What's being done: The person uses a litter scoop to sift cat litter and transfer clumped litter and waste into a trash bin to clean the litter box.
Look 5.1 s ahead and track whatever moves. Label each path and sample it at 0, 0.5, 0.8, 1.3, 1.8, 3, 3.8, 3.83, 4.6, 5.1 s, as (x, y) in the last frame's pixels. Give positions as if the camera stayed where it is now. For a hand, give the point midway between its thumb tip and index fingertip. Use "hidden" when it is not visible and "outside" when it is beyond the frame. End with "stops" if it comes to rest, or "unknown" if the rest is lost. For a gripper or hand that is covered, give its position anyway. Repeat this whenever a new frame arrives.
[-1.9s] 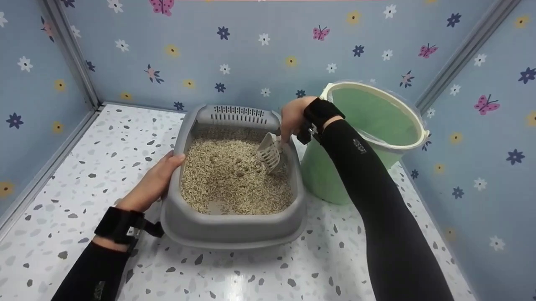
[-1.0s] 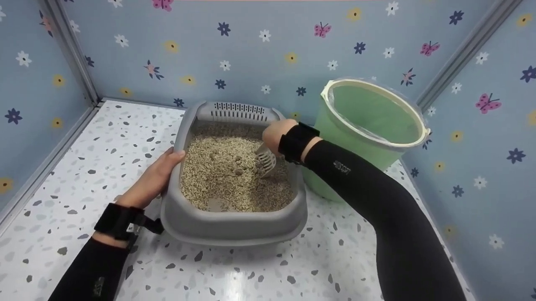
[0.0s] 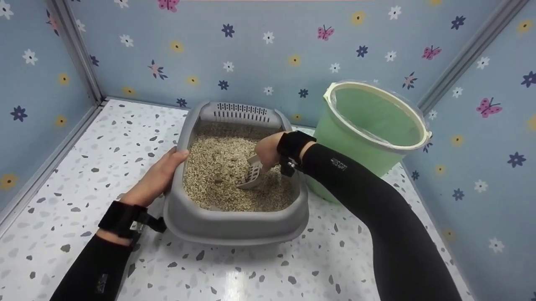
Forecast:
beige slotted litter scoop: (252, 173) (236, 177) (220, 189) (209, 182) (240, 166) (211, 153) (221, 141) (223, 141) (239, 124) (273, 139)
right hand: (263, 163) (246, 166) (236, 185) (232, 185) (263, 164) (229, 150) (242, 149) (244, 148) (260, 138) (290, 153)

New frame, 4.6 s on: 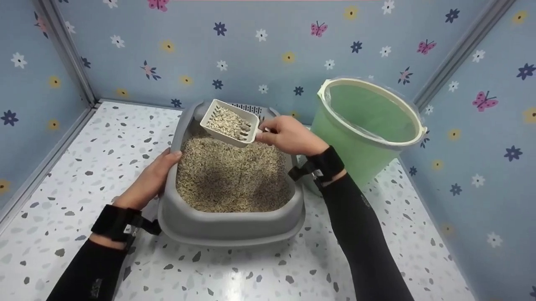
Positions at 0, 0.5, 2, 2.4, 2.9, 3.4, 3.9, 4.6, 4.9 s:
beige slotted litter scoop: (232, 124) (266, 138) (273, 146) (276, 151) (260, 149) (267, 154) (266, 157) (277, 158) (272, 163)
right hand: (253, 137) (284, 152) (292, 151) (292, 153) (283, 151) (286, 156) (285, 158) (290, 161) (288, 162)

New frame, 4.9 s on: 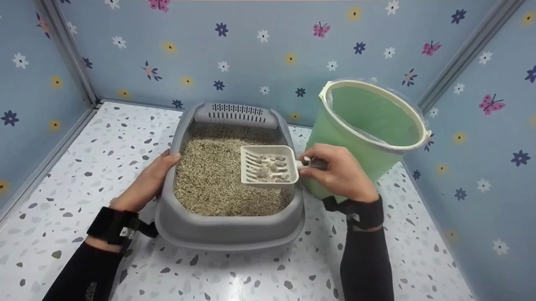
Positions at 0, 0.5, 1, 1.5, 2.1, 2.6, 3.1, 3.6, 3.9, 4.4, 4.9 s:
beige slotted litter scoop: (272, 166) (266, 167) (258, 169) (269, 168) (262, 171) (264, 171) (262, 171) (265, 158) (289, 129) (351, 85) (373, 94)
right hand: (288, 165) (287, 166) (284, 167) (286, 167) (286, 169) (286, 170) (283, 169) (289, 158) (315, 136) (373, 99) (391, 105)

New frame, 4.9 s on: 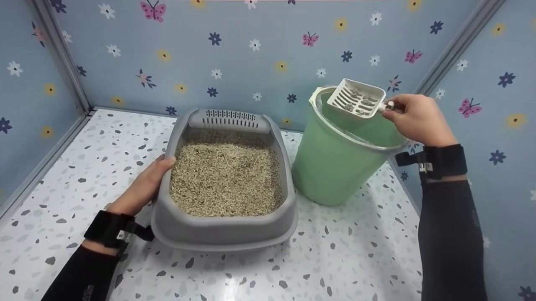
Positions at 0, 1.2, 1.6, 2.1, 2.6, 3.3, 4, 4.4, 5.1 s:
beige slotted litter scoop: (359, 99) (358, 116) (354, 111) (357, 101) (346, 78) (263, 108) (237, 153) (230, 164) (236, 177)
right hand: (376, 108) (383, 115) (381, 115) (379, 110) (361, 98) (280, 123) (257, 156) (243, 160) (243, 160)

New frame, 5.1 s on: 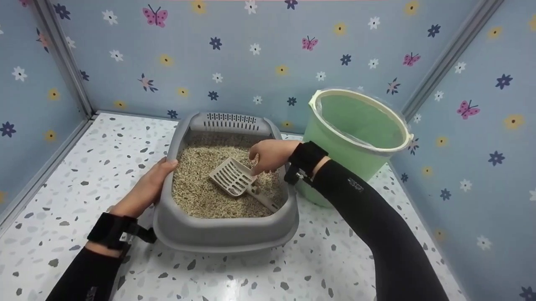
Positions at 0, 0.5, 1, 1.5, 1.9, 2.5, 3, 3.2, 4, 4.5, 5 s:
gray plastic litter box: (227, 181) (227, 182) (226, 182) (227, 183) (227, 182) (221, 182) (221, 182) (221, 182) (217, 182) (206, 182) (206, 182)
left hand: (167, 153) (168, 153) (168, 152) (169, 155) (172, 175) (168, 170) (156, 178) (162, 184) (148, 182) (121, 160) (125, 182)
right hand: (244, 162) (270, 149) (288, 160) (285, 173) (283, 175) (281, 182) (280, 171) (279, 173) (280, 175) (270, 188) (280, 172)

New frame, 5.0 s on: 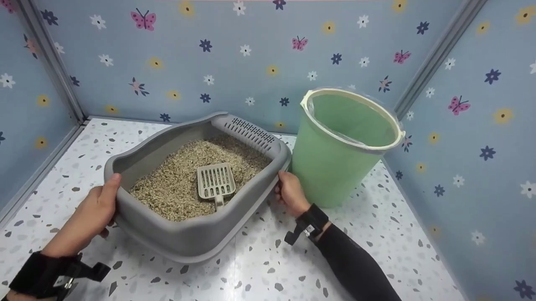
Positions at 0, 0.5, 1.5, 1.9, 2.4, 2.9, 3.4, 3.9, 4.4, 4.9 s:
gray plastic litter box: (197, 185) (192, 183) (194, 179) (194, 178) (196, 174) (197, 173) (200, 171) stops
left hand: (115, 186) (104, 163) (113, 173) (112, 176) (114, 171) (114, 178) (105, 186) (105, 178) (116, 196) (110, 184)
right hand: (273, 172) (269, 186) (284, 181) (285, 178) (286, 185) (286, 180) (281, 169) (282, 183) (279, 172) (280, 177)

